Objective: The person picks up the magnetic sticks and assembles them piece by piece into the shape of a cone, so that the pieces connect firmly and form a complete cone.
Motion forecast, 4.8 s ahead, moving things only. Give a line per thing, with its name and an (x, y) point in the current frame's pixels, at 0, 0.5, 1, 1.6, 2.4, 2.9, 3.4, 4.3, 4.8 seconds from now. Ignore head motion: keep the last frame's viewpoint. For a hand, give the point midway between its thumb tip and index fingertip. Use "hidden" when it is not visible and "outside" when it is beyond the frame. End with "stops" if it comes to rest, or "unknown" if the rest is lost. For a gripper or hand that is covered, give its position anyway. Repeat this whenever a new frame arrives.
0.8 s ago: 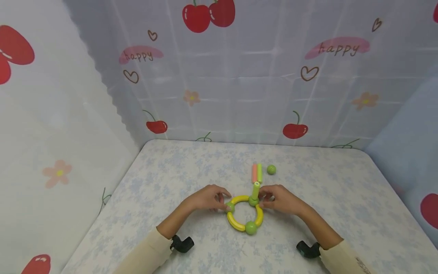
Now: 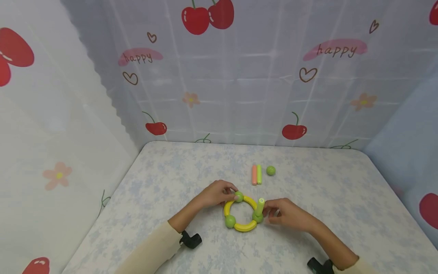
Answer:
light green magnetic stick: (260, 207) (255, 214) stops
light green magnetic stick: (259, 174) (259, 174) (259, 174) (259, 174) (257, 175) (257, 176) (252, 176) (248, 183) (247, 186)
right hand: (264, 218) (261, 223) (264, 200) (262, 174) (259, 177) (260, 180) (255, 180) (249, 189) (248, 191)

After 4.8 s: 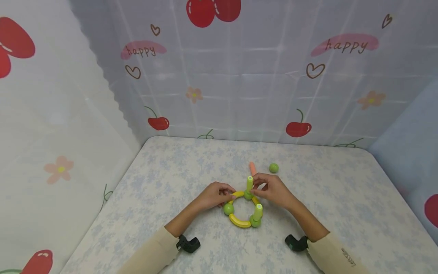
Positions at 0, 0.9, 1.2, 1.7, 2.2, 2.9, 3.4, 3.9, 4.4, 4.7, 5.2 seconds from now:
light green magnetic stick: (258, 212) (258, 212) (258, 212) (254, 214) (248, 212) (233, 206) (229, 202) stops
light green magnetic stick: (250, 184) (251, 183) (251, 183) (255, 186) (261, 189) (264, 203) (260, 207) stops
right hand: (251, 189) (252, 192) (252, 196) (257, 196) (263, 199) (269, 215) (266, 189) (256, 173) stops

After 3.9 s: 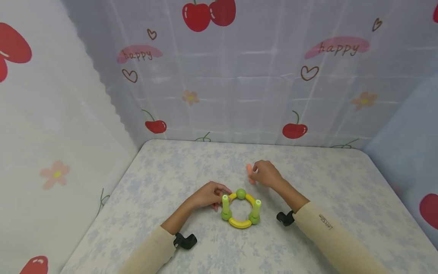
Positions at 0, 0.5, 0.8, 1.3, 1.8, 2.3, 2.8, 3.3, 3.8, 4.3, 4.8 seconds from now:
pink magnetic stick: (250, 173) (251, 172) (252, 172) (253, 174) (249, 174) (244, 181) stops
right hand: (253, 175) (255, 178) (255, 177) (254, 177) (250, 178) (244, 185) (244, 188) (250, 180) (269, 169) (269, 176) (269, 178)

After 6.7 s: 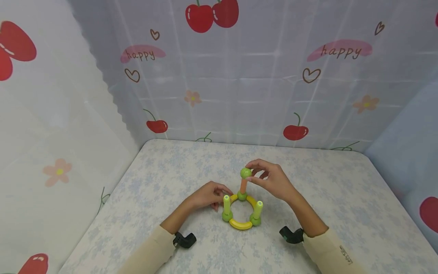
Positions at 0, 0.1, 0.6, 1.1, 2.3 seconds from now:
green magnetic ball: (246, 174) (246, 174) (245, 174) (241, 182) (238, 188)
left hand: (231, 196) (229, 193) (230, 204) (236, 203) (236, 202)
right hand: (248, 174) (248, 174) (247, 174) (244, 182) (258, 201)

